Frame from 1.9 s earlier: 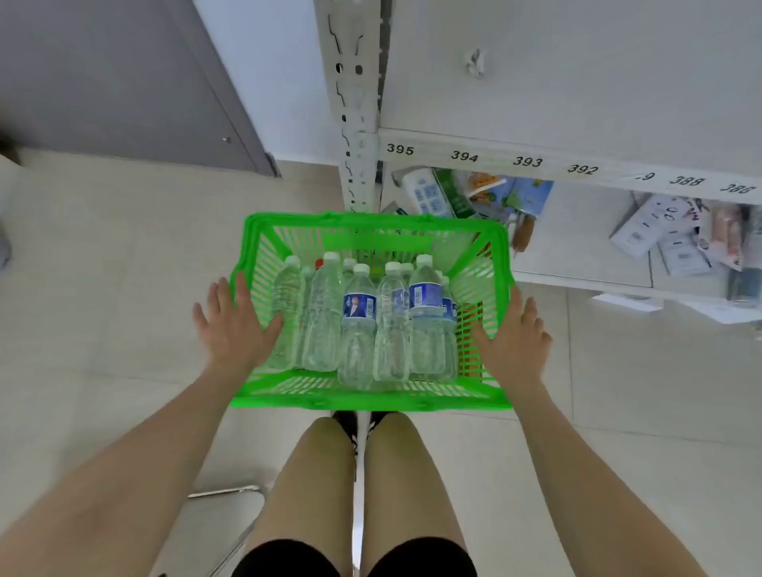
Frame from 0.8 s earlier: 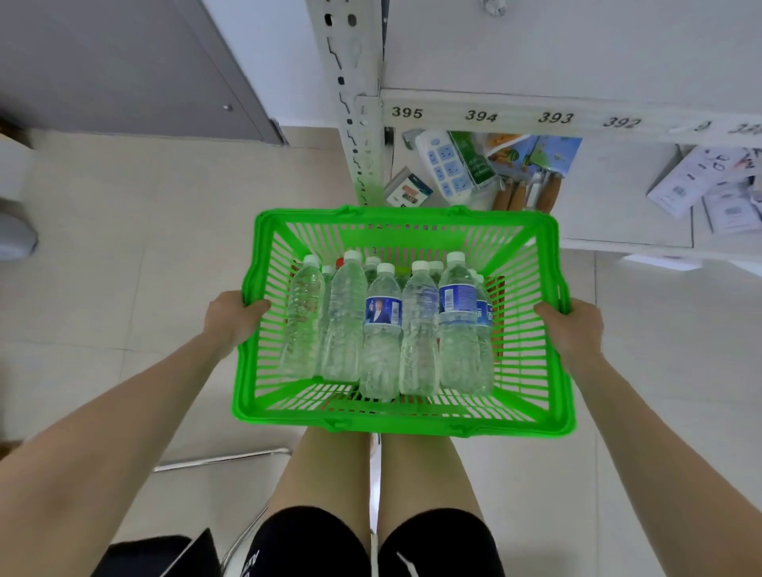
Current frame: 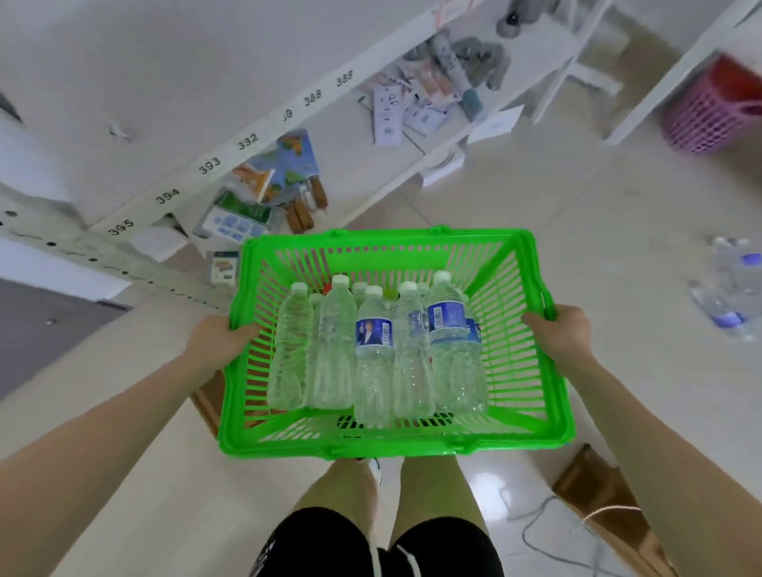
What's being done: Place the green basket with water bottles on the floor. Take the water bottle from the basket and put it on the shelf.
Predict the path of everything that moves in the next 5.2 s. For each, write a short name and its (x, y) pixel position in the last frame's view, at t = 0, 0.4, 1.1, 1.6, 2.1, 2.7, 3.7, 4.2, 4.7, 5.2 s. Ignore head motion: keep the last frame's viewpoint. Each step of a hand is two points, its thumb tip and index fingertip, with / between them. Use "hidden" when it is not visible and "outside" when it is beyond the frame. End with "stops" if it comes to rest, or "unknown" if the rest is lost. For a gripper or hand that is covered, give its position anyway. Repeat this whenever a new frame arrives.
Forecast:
green plastic basket: (393, 345) (528, 309) (688, 214) outside (724, 169) (673, 196) stops
clear unlabeled water bottle: (335, 344) (335, 344) (335, 344) (335, 344) (335, 344) (335, 344) (335, 344) (335, 344) (335, 344) (644, 183)
water bottle with blue portrait label: (449, 339) (449, 339) (449, 339) (449, 339) (449, 339) (449, 339) (449, 339) (449, 339) (449, 339) (695, 215)
left hand: (260, 328)/(247, 343) (410, 259)/(402, 266) (619, 130)/(606, 132) (706, 85)/(699, 84) (681, 113)/(665, 115) (640, 147)/(625, 147) (671, 146)/(667, 123) (697, 159)/(696, 140) (655, 186)/(652, 168) (650, 188)/(638, 173)
right hand: (525, 317)/(535, 330) (683, 320)/(700, 337) outside outside outside (741, 224)/(746, 232) outside (733, 193)/(756, 189) (694, 208)/(716, 211) (688, 209)/(701, 216)

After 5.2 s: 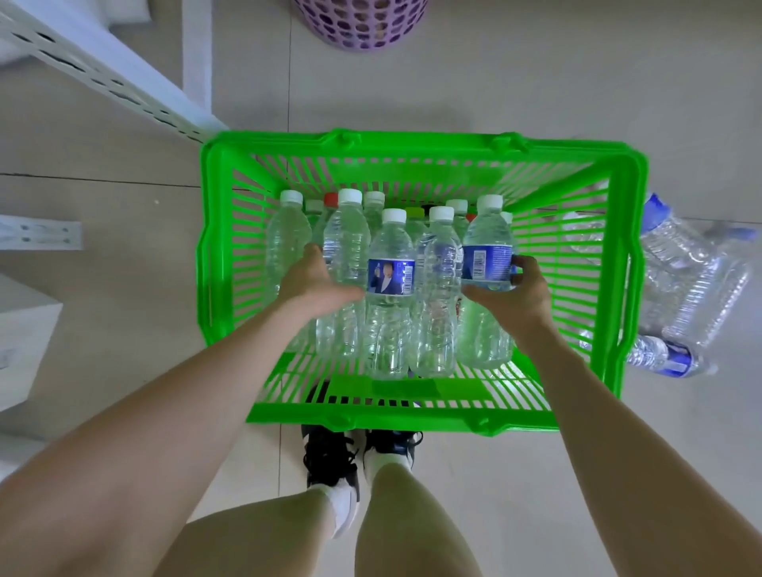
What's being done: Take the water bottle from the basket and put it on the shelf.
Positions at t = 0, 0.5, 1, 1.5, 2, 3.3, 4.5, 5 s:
clear unlabeled water bottle: (344, 275) (339, 304) (322, 339) hidden hidden hidden hidden hidden
water bottle with blue portrait label: (486, 282) (483, 303) (521, 370) hidden hidden hidden hidden hidden
left hand: (359, 295)/(320, 248) (359, 329)/(318, 274) (334, 429)/(290, 327) unknown
right hand: (463, 287)/(500, 263) (468, 309)/(482, 288) (524, 451)/(551, 367) unknown

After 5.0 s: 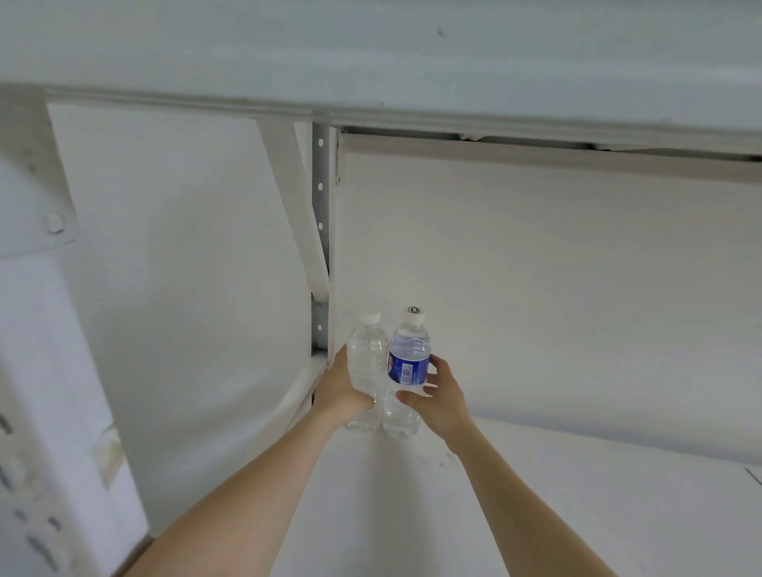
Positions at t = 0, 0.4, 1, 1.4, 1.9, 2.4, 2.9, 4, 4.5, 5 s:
clear unlabeled water bottle: (367, 371) (363, 346) stops
left hand: (373, 403)/(363, 352) (370, 460)/(359, 404) outside outside unknown
right hand: (399, 395)/(423, 357) (447, 449)/(466, 400) outside outside unknown

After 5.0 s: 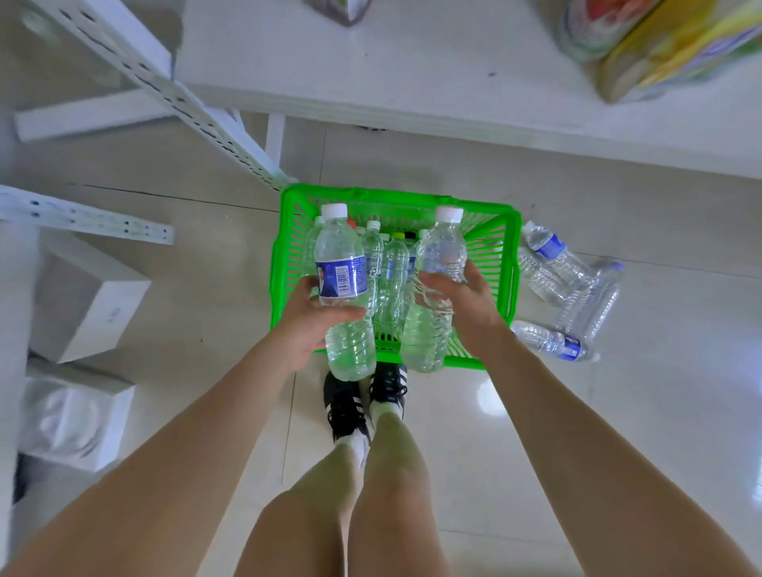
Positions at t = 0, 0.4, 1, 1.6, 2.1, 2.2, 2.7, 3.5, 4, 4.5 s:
water bottle with blue portrait label: (344, 293) (334, 328) hidden hidden hidden hidden hidden hidden hidden hidden
clear crinkled water bottle: (435, 289) (481, 323) hidden hidden hidden hidden hidden hidden hidden hidden
left hand: (369, 313)/(336, 282) (378, 362)/(330, 300) unknown
right hand: (415, 279)/(431, 259) (460, 303)/(467, 261) unknown

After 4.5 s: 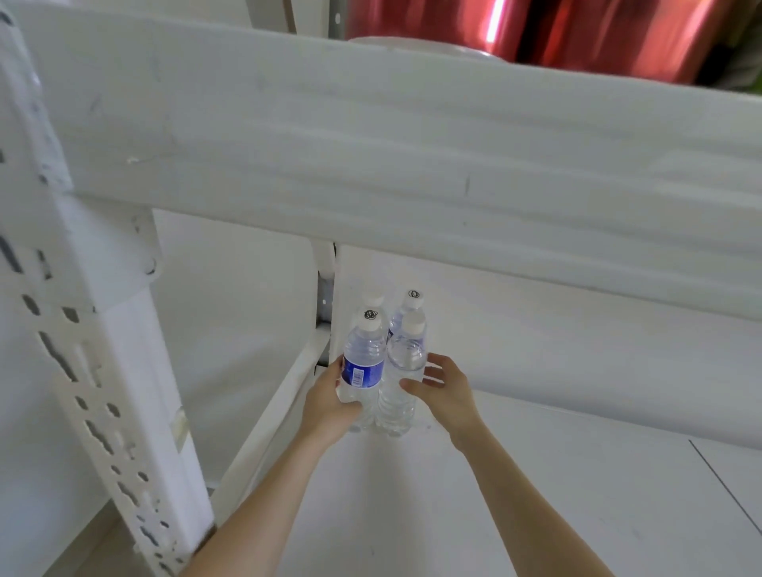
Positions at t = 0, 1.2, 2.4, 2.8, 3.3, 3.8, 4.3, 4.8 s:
water bottle with blue portrait label: (362, 371) (360, 397) stops
clear crinkled water bottle: (402, 374) (404, 408) stops
left hand: (355, 408)/(352, 361) outside outside outside outside outside outside outside
right hand: (400, 382)/(420, 357) outside outside outside outside outside outside outside

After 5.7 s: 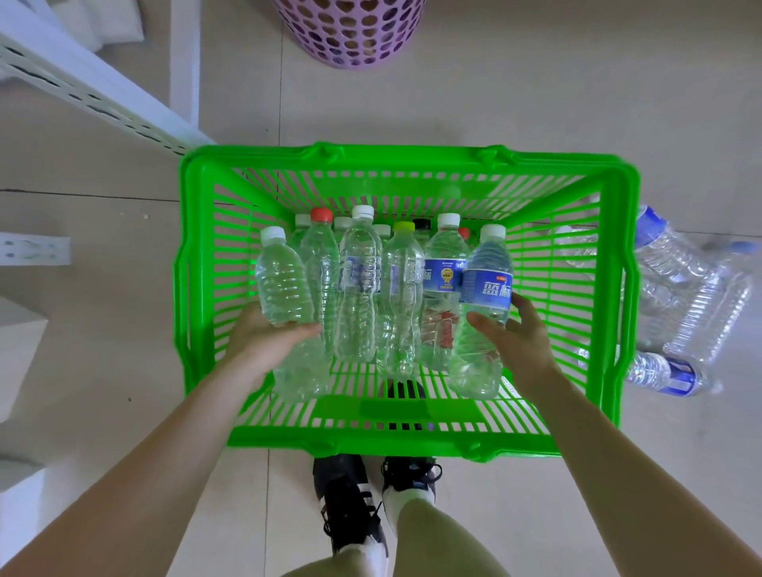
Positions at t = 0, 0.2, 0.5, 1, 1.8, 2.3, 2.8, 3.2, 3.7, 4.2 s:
clear ribbed water bottle: (289, 314) (306, 328) (313, 351) outside hidden hidden hidden hidden hidden hidden
water bottle with blue lettered label: (483, 310) (472, 307) (482, 323) (561, 466) hidden hidden hidden hidden hidden hidden
left hand: (324, 327)/(304, 310) (343, 339)/(315, 322) (361, 375)/(326, 343) outside/(273, 491) unknown
right hand: (467, 317)/(496, 294) (454, 316)/(484, 290) (464, 341)/(500, 300) (512, 521)/(585, 401) unknown

